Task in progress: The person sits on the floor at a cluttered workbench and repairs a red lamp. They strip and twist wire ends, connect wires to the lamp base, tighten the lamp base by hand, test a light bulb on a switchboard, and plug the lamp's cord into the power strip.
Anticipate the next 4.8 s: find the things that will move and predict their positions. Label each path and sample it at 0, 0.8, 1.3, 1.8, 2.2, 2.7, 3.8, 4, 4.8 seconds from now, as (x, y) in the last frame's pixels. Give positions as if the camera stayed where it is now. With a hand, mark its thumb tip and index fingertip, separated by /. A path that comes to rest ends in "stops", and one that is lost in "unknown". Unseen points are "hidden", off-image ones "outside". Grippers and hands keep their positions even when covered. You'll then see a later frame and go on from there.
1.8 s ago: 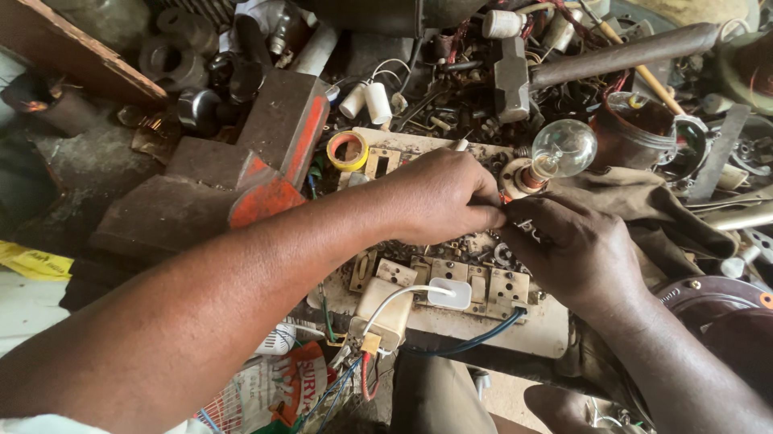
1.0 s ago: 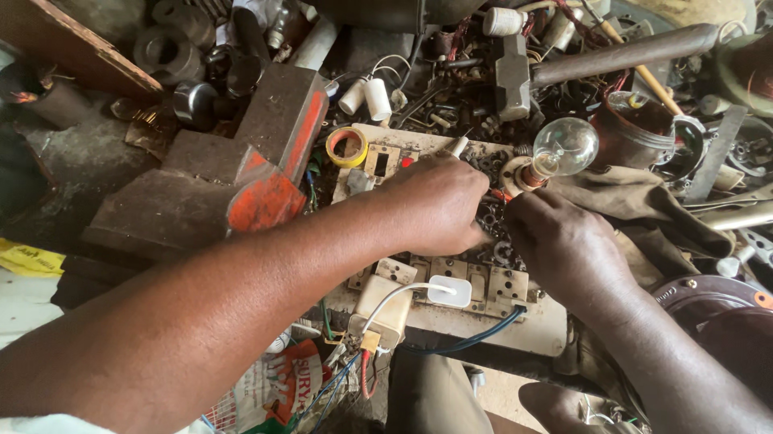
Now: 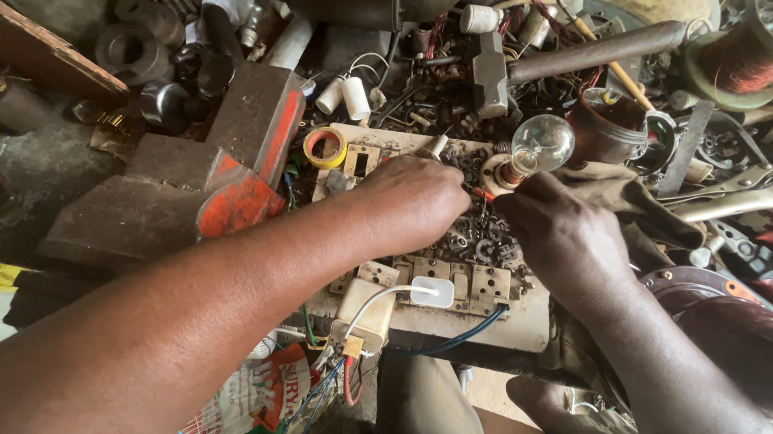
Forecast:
small metal screw: hidden (508, 176) (512, 177) (520, 174) (523, 174) (523, 167) (519, 174) (520, 175) (514, 183)
left hand: (439, 210)/(438, 216) (494, 185)/(500, 168) (505, 185)/(508, 169) (512, 183)/(516, 160) (516, 184)/(520, 165) (516, 182)/(517, 163) (509, 186)/(512, 168) (510, 184)/(512, 168) (509, 195)/(507, 177)
right hand: (515, 217)/(492, 205) (520, 191)/(527, 178) (532, 183)/(531, 166) (534, 181)/(530, 169) (533, 182)/(526, 171) (536, 178)/(534, 166) (521, 194)/(533, 169) (525, 186)/(537, 168) (516, 193)/(525, 177)

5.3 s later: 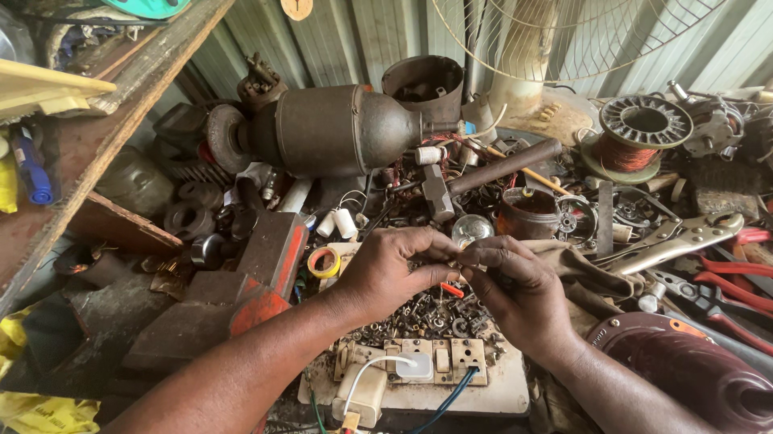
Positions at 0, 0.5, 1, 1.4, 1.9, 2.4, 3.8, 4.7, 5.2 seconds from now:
small metal screw: (457, 262) (455, 261) (458, 260) (458, 261) (475, 273) (473, 267) (461, 262) hidden hidden
left hand: (455, 273)/(460, 253) (456, 273)/(454, 254) (459, 271)/(456, 254) (461, 273)/(454, 256) (471, 285)/(474, 261) (469, 280)/(471, 259) (459, 276)/(459, 259) outside/(537, 399) outside
right hand: (469, 276)/(466, 259) (470, 278)/(468, 256) (469, 278)/(466, 261) (473, 278)/(469, 266) (486, 284)/(490, 271) (479, 280)/(485, 266) (475, 281)/(467, 260) outside outside

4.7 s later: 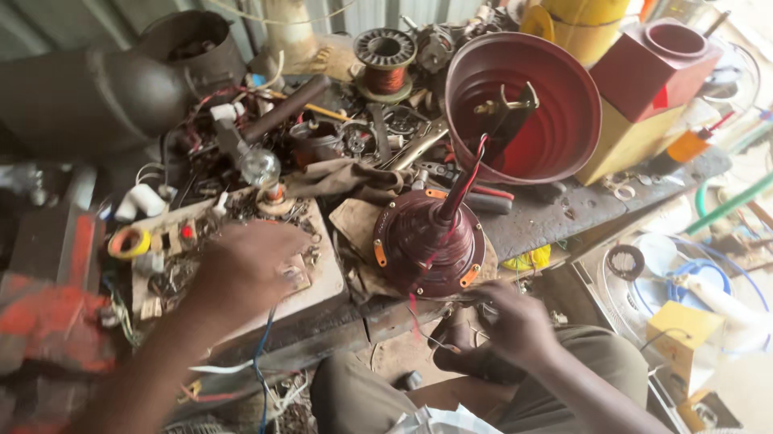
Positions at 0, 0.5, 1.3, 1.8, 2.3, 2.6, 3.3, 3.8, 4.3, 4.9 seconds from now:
left hand: (298, 277)/(307, 243) (431, 310)/(405, 251) (427, 305)/(403, 255) (423, 302)/(403, 257) stops
right hand: (475, 317)/(474, 293) (491, 308)/(491, 293) (479, 291)/(471, 277) (477, 294)/(463, 282) (480, 288)/(469, 275) (482, 287)/(468, 277) (479, 286)/(470, 274) (467, 288)/(479, 277) (463, 286)/(466, 272) (468, 288)/(474, 274)

